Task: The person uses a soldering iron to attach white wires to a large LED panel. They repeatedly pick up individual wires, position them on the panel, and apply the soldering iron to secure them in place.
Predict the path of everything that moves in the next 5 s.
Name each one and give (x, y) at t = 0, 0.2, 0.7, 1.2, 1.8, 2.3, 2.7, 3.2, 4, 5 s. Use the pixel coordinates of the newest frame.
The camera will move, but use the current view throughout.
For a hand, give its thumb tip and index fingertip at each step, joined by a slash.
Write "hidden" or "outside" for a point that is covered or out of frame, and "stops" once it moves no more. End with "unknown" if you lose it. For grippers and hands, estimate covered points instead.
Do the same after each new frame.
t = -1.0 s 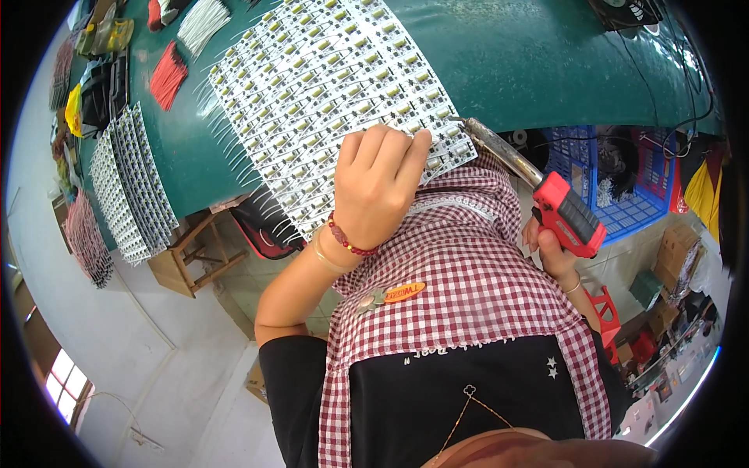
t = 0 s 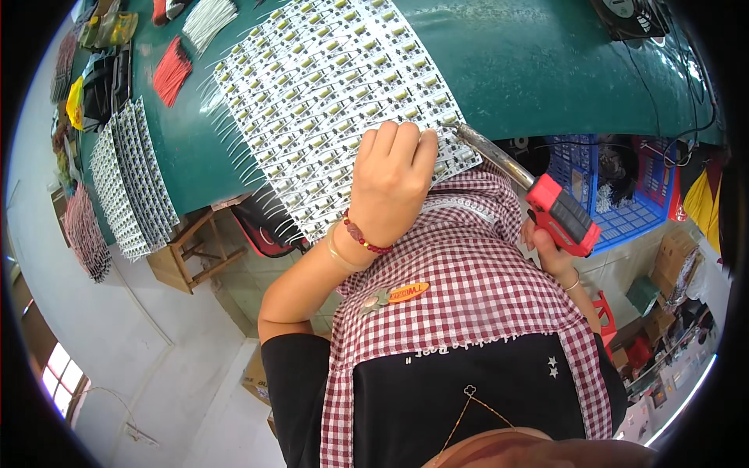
red and black soldering gun: (547, 197) (539, 197) (548, 195) (549, 193) (539, 195) (550, 190) (542, 181) (544, 183) (539, 178) (546, 184)
left hand: (419, 151)/(429, 134) (420, 151)/(431, 133) (418, 153)/(433, 134) (408, 157)/(419, 136) (407, 140)/(426, 125) (403, 145)/(417, 128) (405, 139)/(422, 118) (408, 137)/(424, 117) (398, 125)/(418, 109) (399, 125)/(416, 109)
right hand: (528, 235)/(525, 220) (523, 233)/(522, 219) (530, 233)/(525, 220) (530, 229)/(525, 221) (522, 232)/(521, 217) (531, 230)/(527, 221) (525, 222)/(521, 208) (525, 225)/(522, 205) (526, 219)/(524, 192) (524, 224)/(520, 213)

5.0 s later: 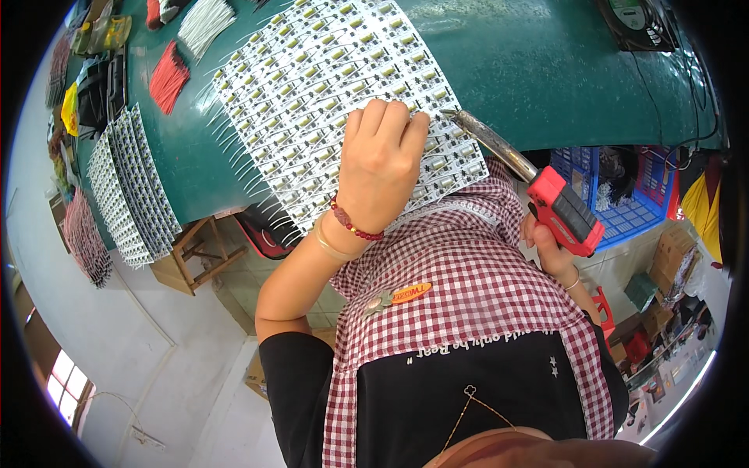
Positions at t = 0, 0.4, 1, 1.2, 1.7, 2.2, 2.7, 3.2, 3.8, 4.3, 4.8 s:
red and black soldering gun: (549, 191) (553, 178) (542, 176) (538, 181) (538, 182) (544, 184) (539, 185) (545, 182) (542, 184) (585, 162) (604, 160)
left hand: (406, 133)/(424, 118) (404, 136)/(414, 120) (408, 129)/(420, 120) (411, 134)/(422, 124) (411, 136)/(421, 127) (412, 139)/(415, 131) (407, 134)/(422, 124) (413, 135)/(414, 128) (408, 131)/(423, 120) (402, 134)/(418, 119) (386, 128)/(404, 112)
right hand: (527, 230)/(523, 219) (539, 221)/(531, 185) (530, 216)/(523, 191) (525, 222)/(523, 197) (525, 225)/(524, 194) (528, 226)/(523, 202) (522, 227)/(518, 205) (530, 223)/(522, 196) (526, 227)/(521, 192) (580, 206)/(553, 181) (596, 199)/(566, 173)

